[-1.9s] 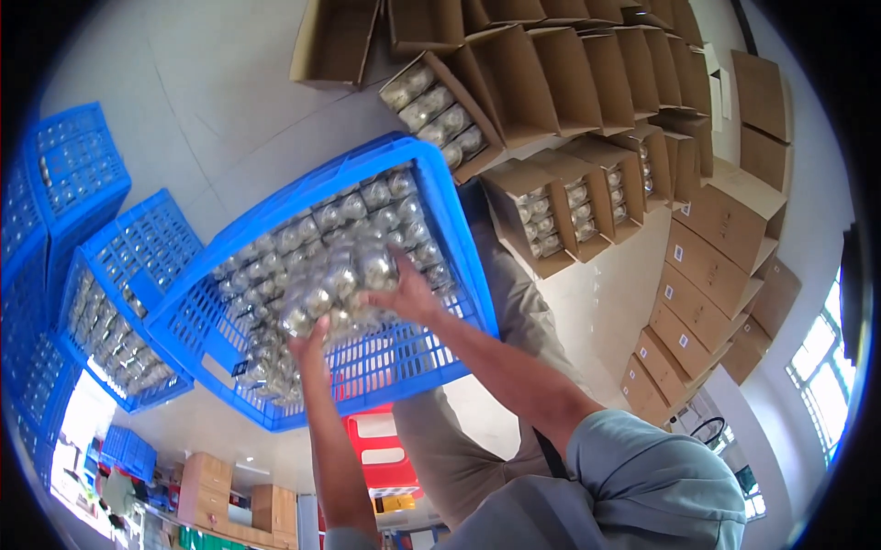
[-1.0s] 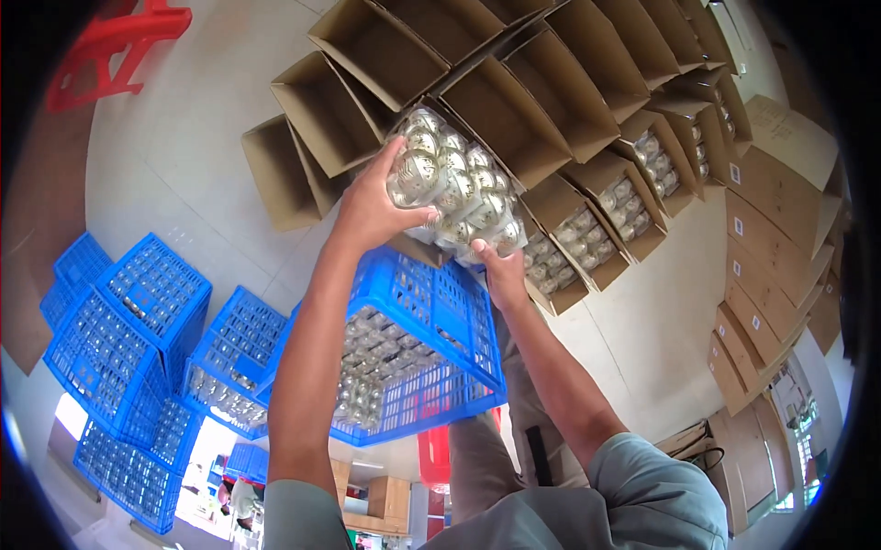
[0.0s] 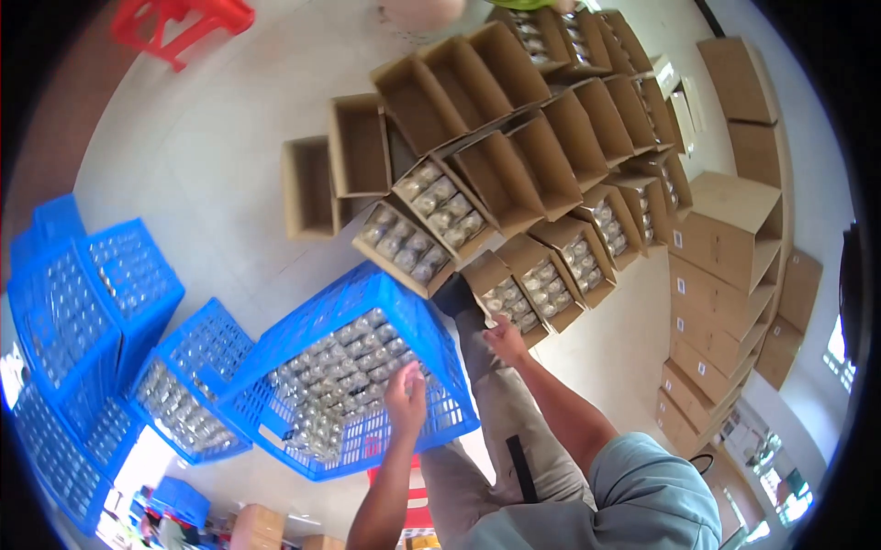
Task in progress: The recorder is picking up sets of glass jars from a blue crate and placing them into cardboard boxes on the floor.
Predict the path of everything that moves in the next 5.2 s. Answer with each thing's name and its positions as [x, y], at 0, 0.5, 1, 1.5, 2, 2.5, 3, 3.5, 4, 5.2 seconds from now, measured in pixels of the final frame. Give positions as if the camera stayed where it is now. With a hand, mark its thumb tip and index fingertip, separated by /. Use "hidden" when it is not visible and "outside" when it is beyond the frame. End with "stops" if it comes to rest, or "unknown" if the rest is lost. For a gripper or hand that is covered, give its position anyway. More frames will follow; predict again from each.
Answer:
bundle of clear packs of gold balls: [317, 429] [317, 429] [317, 429] [317, 429] [317, 429] [317, 429] [317, 429] [317, 429] [281, 401] [340, 360]
left hand: [418, 376]/[415, 364] [341, 441]/[336, 436] [336, 449]/[325, 446] [336, 434]/[328, 432] [337, 437]/[333, 437] [337, 439]/[333, 438] [335, 439]/[330, 439] [317, 442]/[303, 448] [292, 438]/[302, 447] [334, 400]/[327, 392]
right hand: [484, 331]/[493, 315] [364, 352]/[363, 346] [373, 382]/[371, 368] [324, 303]/[306, 285] [281, 347]/[260, 330] [306, 327]/[283, 301] [303, 329]/[280, 305] [259, 412]/[244, 394] [264, 425]/[242, 395] [326, 377]/[329, 329]

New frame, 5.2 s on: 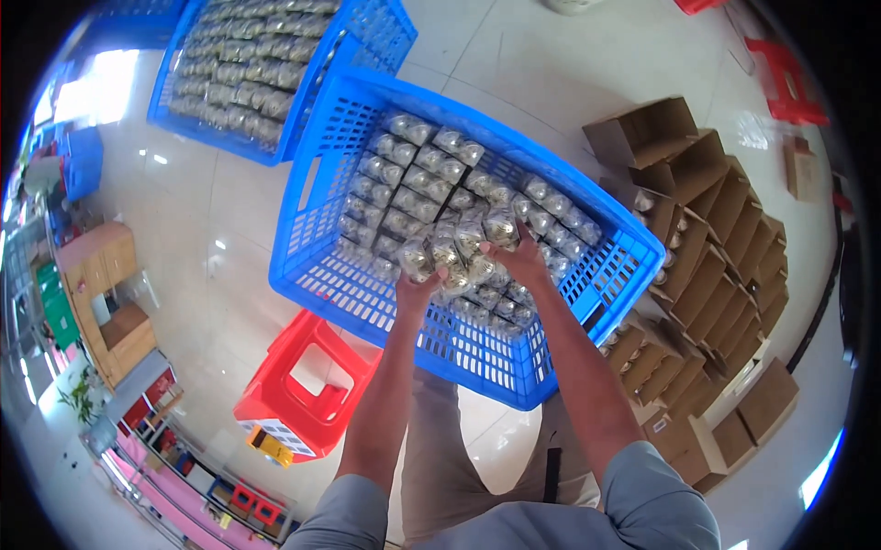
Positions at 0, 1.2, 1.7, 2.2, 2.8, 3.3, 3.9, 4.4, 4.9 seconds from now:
bundle of clear packs of gold balls: [458, 247] outside [655, 540] [702, 417] [671, 315] [671, 276] stops
blue plastic crate: [461, 234] [461, 234] [461, 234] [461, 234] [461, 234] [461, 234] [461, 234] [461, 234] [420, 281]
left hand: [445, 275]/[426, 258] outside outside/[662, 549] [708, 449]/[735, 403] [686, 322]/[701, 293] [690, 295]/[702, 277] [552, 378]/[550, 350] [504, 383]/[503, 367] [406, 414]/[409, 402]
right hand: [482, 251]/[520, 222] outside outside/[661, 529] [690, 454]/[686, 428] [662, 346]/[652, 340] [652, 344]/[651, 348] [604, 405]/[606, 392] [571, 430]/[574, 420] [535, 437]/[535, 422]

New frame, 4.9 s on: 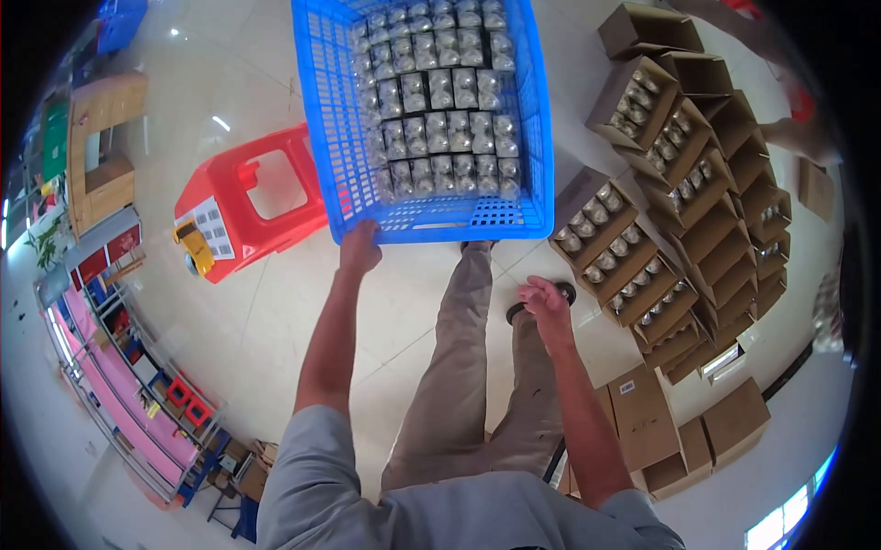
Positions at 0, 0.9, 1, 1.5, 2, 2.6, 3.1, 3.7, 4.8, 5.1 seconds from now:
bundle of clear packs of gold balls: [475, 176] [460, 180] [463, 179] [456, 180] [450, 191] [697, 305] [725, 270] [722, 261] [716, 259] [700, 255]
single clear pack of gold balls: hidden hidden hidden hidden hidden hidden [745, 256] [742, 241] [739, 255] [720, 234]
blue plastic crate: [427, 110] [455, 115] stops
left hand: [367, 241]/[375, 227] [448, 190]/[431, 178] [456, 187]/[436, 177] [454, 186]/[431, 177] [423, 208]/[408, 201] [639, 318]/[623, 275] [701, 283]/[695, 263] [698, 283]/[696, 267] [684, 285]/[681, 256] [670, 280]/[671, 268]
right hand: [523, 291]/[525, 277] [492, 185]/[516, 190] [494, 184]/[518, 188] [484, 178]/[503, 177] [474, 201]/[510, 201] [672, 336]/[699, 322] [729, 272]/[753, 256] [731, 259]/[751, 240] [726, 281]/[748, 258] [710, 257]/[728, 233]

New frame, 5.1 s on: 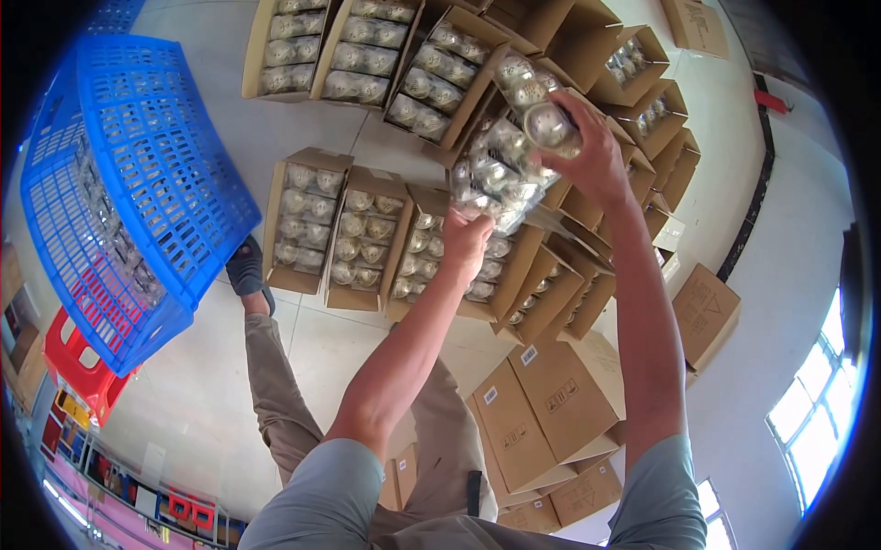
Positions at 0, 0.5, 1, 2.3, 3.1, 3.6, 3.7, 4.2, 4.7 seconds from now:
bundle of clear packs of gold balls: [501, 162] [478, 161] [513, 169] [532, 165] [487, 164] [457, 183] [470, 185] stops
single clear pack of gold balls: [537, 104] [518, 96] [547, 101] [591, 155] [559, 301] [576, 290] [589, 259] [513, 152] [507, 120]
left hand: [489, 223]/[482, 205] [486, 212]/[465, 186] [507, 218]/[501, 154] [407, 285]/[417, 272] [495, 142]/[505, 120] [478, 171]/[481, 144] [491, 180]/[498, 155] [286, 365]/[289, 354] [264, 400]/[263, 385]
right hand: [537, 155]/[554, 95] [523, 140]/[537, 89] [539, 144]/[561, 110] [589, 192]/[615, 167] [568, 351]/[580, 329] [577, 332]/[590, 309] [586, 301]/[606, 275] [521, 183]/[540, 143] [497, 163]/[500, 120]

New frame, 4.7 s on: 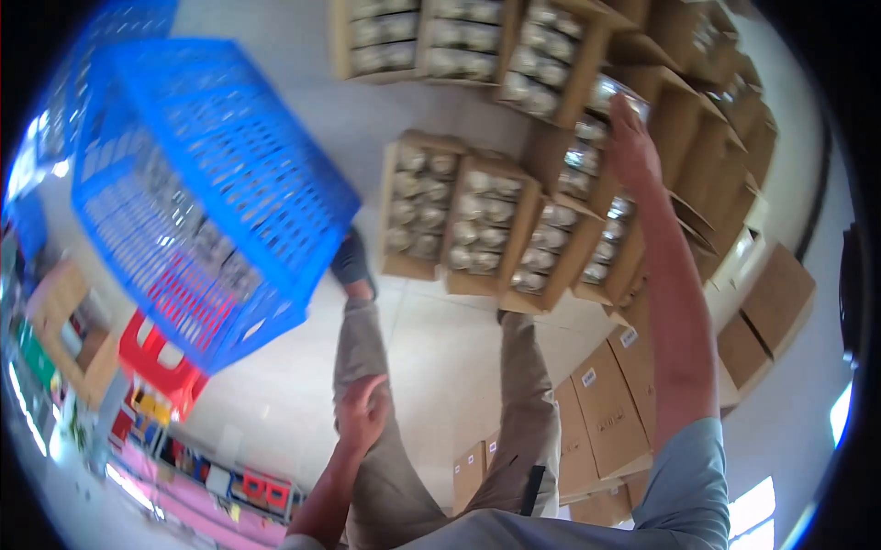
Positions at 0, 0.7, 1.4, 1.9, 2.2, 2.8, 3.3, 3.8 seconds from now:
bundle of clear packs of gold balls: hidden [272, 252] [272, 252] [272, 252] [272, 256] [292, 239] [310, 215] [300, 245]
left hand: [381, 392]/[381, 377] [362, 396]/[364, 384] [290, 368]/[290, 353] [246, 236]/[261, 233] [237, 266]/[241, 272] [249, 263]/[231, 282] [247, 255]/[232, 254] [337, 222]/[333, 205]
right hand: [612, 143]/[611, 99] [592, 154]/[596, 155] [525, 83]/[526, 62] [218, 150]/[223, 129] [251, 198]/[258, 173] [260, 206]/[235, 166] [306, 190]/[281, 148] [293, 199]/[280, 168]

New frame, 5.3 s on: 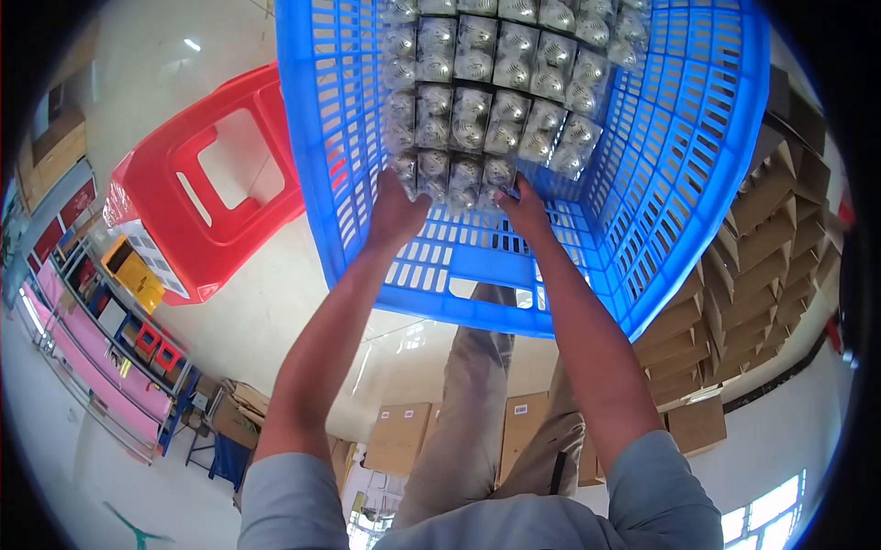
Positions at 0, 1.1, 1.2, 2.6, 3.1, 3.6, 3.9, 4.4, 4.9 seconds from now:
bundle of clear packs of gold balls: [452, 181] [466, 206] [512, 248] [743, 360] [744, 354] [739, 349] [736, 355] [736, 339] [728, 334]
left hand: [428, 195]/[396, 169] [435, 220]/[407, 187] [469, 280]/[457, 236] [722, 374]/[718, 368] [723, 368]/[722, 359] [725, 343]/[718, 332] [726, 343]/[716, 334] [729, 334]/[713, 324] [709, 325]/[694, 318]
right hand: [497, 194]/[508, 172] [524, 241]/[524, 231] [562, 309]/[564, 283] [748, 391]/[769, 372] [749, 387]/[769, 365] [741, 388]/[762, 368] [735, 393]/[756, 378] [740, 372]/[762, 353] [730, 357]/[735, 349]

